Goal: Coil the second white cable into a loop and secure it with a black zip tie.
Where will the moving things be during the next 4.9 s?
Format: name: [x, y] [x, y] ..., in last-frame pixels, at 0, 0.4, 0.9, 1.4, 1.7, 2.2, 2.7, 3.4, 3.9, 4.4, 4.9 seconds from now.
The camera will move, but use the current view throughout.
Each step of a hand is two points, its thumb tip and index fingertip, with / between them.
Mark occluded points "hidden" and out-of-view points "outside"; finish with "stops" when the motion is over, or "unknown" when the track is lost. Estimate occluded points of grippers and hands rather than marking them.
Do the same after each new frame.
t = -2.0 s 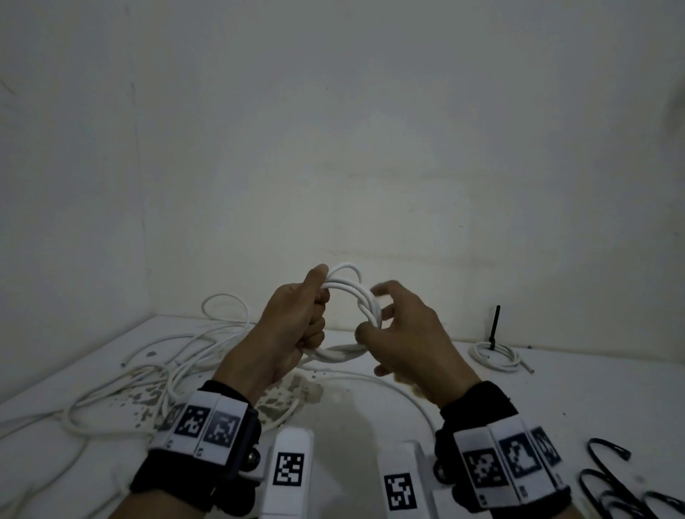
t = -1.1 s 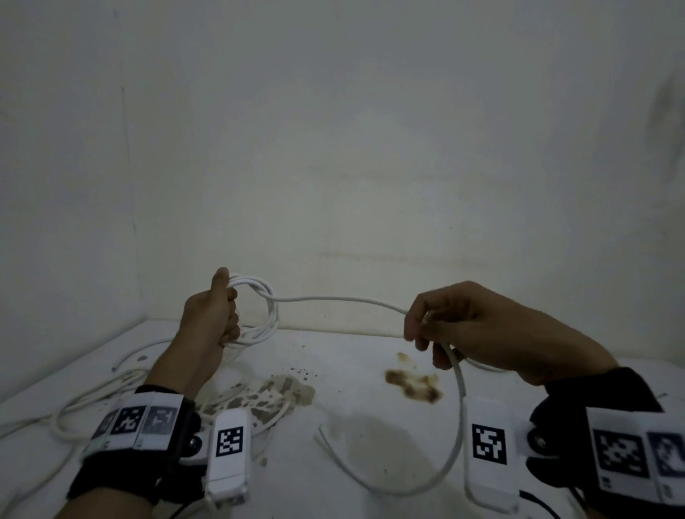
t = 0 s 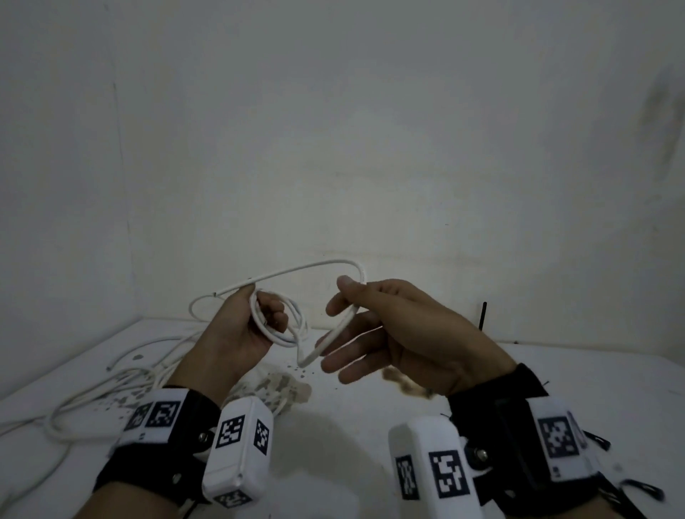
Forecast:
white cable: [287, 319] [310, 341] [348, 338] [342, 322] [333, 321] [347, 321] [350, 325] [346, 341] [327, 337] [338, 328] [351, 329]
left hand: [256, 281]/[263, 294] [324, 283]/[344, 303] [340, 281]/[336, 312] [331, 270]/[310, 299] [324, 270]/[313, 299] [329, 272]/[316, 306] [328, 259]/[321, 310] [337, 271]/[317, 312] [316, 263]/[319, 322] [312, 265]/[304, 309] [336, 264]/[312, 305]
right hand: [340, 279]/[331, 316] [333, 275]/[325, 292] [373, 275]/[365, 293] [342, 332]/[346, 317] [347, 333]/[341, 323] [354, 309]/[358, 310] [362, 283]/[395, 316] [375, 359]/[374, 366] [416, 265]/[410, 291] [357, 293]/[364, 307] [335, 328]/[337, 327]

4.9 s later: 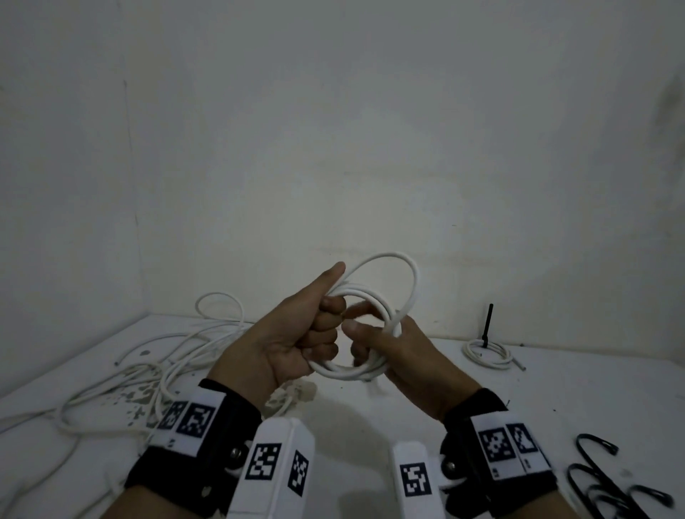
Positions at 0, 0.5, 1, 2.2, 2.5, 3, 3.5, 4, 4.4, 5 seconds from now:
white cable: [359, 329] [324, 319] [309, 345] [332, 352] [338, 356] [349, 364] [348, 367] [346, 349] [338, 325] [335, 304]
left hand: [344, 264]/[320, 303] [310, 263]/[281, 294] [323, 284]/[297, 330] [339, 286]/[325, 329] [346, 292]/[334, 336] [356, 300]/[340, 342] [360, 303]/[338, 343] [345, 280]/[342, 325] [326, 264]/[334, 301] [316, 272]/[326, 300]
right hand: [343, 327]/[344, 326] [397, 311]/[426, 330] [439, 283]/[447, 316] [353, 311]/[363, 330] [363, 306]/[371, 329] [376, 295]/[374, 316] [380, 290]/[379, 311] [377, 294]/[367, 317] [337, 303]/[356, 312] [309, 356]/[318, 362]

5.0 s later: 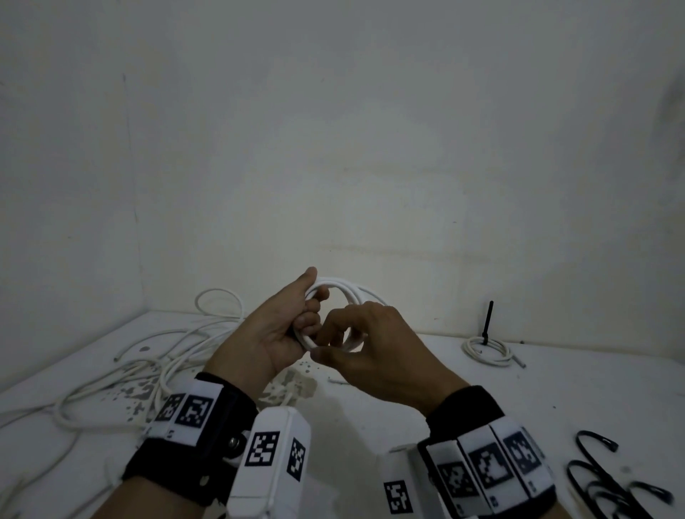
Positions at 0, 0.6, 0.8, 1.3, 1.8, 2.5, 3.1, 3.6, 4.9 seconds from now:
white cable: [336, 300] [337, 319] [345, 328] [323, 323] [334, 324] [368, 353] [359, 346] [301, 314] [327, 312]
left hand: [316, 268]/[327, 296] [326, 267]/[325, 299] [333, 271]/[322, 304] [309, 271]/[306, 302] [317, 265]/[314, 302] [368, 276]/[360, 328] [356, 280]/[340, 319] [273, 263]/[275, 293] [321, 262]/[343, 305]
right hand: [309, 351]/[319, 358] [349, 295]/[360, 303] [386, 294]/[385, 294] [409, 323]/[416, 323] [379, 293]/[385, 282] [384, 281]/[392, 327] [386, 281]/[377, 310] [414, 347]/[384, 347] [319, 328]/[332, 336]

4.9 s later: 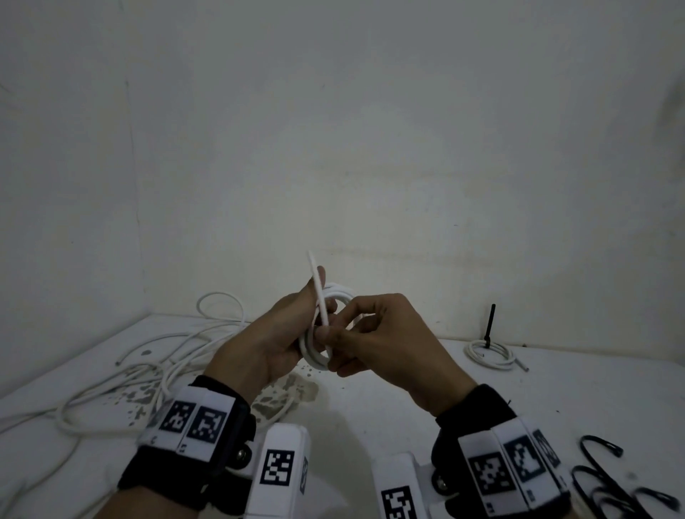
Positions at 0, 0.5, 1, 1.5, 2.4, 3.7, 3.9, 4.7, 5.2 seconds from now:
white cable: [329, 316] [333, 307] [350, 348] [346, 352] [321, 340] [350, 335] [347, 337] [354, 341] [357, 346]
left hand: [323, 265]/[344, 309] [313, 272]/[331, 311] [338, 279]/[341, 326] [327, 247]/[340, 327] [322, 271]/[309, 314] [336, 267]/[345, 322] [338, 264]/[323, 313] [343, 280]/[337, 312] [343, 285]/[341, 318]
right hand: [320, 332]/[333, 340] [318, 345]/[339, 353] [372, 303]/[357, 282] [359, 336]/[345, 334] [338, 329]/[370, 348] [369, 283]/[354, 306] [367, 283]/[351, 317] [353, 295]/[359, 320] [355, 304]/[372, 333]

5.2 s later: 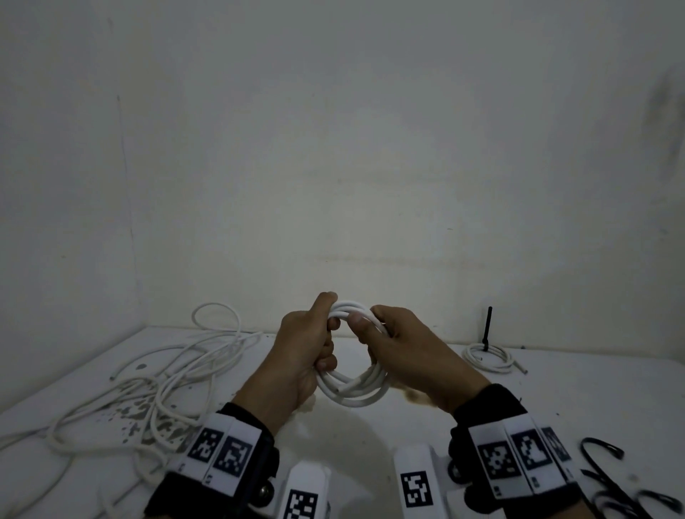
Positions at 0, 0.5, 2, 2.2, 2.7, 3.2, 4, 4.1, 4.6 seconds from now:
white cable: [352, 355] [350, 381] [346, 341] [346, 343] [350, 346] [356, 349] [450, 410] [492, 420] [578, 432]
left hand: [336, 294]/[335, 327] [352, 303]/[352, 359] [326, 279]/[316, 324] [341, 281]/[310, 323] [345, 287]/[325, 325] [336, 285]/[328, 327] [430, 353]/[433, 387] [465, 362]/[473, 395] [549, 370]/[562, 409]
right hand: [348, 312]/[367, 341] [352, 339]/[348, 347] [378, 290]/[352, 319] [376, 292]/[352, 324] [383, 296]/[369, 333] [387, 292]/[372, 337] [568, 409]/[598, 440] [603, 442]/[644, 470] [591, 444]/[624, 461]

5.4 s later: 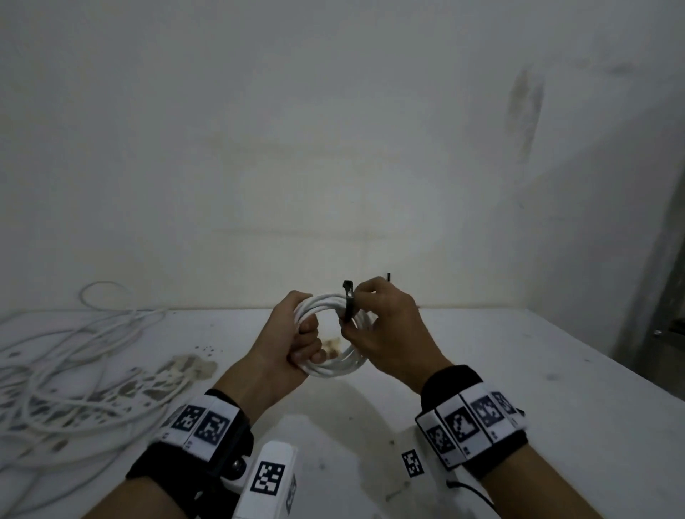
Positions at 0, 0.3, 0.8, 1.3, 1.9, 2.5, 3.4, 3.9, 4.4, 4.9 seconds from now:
white cable: [332, 336] [267, 336] [233, 342] [229, 349] [222, 346] [216, 344] [219, 345] [216, 338] [237, 327] [222, 321]
black zip tie: [349, 301] [276, 297] [241, 311] [249, 314] [255, 311] [252, 307] [254, 308] [250, 310] [263, 286] [216, 290]
left hand: [314, 298]/[309, 327] [264, 285]/[273, 302] [236, 297]/[230, 313] [240, 303]/[249, 303] [242, 308]/[252, 312] [236, 305]/[249, 308] [238, 306]/[249, 313] [241, 301]/[243, 322] [249, 278]/[257, 286] [217, 269]/[223, 277]
right hand: [340, 325]/[340, 320] [273, 317]/[275, 312] [244, 280]/[244, 291] [258, 283]/[263, 277] [270, 288]/[261, 292] [269, 285]/[258, 289] [271, 286]/[261, 288] [257, 292]/[253, 303] [277, 263]/[277, 275] [235, 269]/[241, 287]

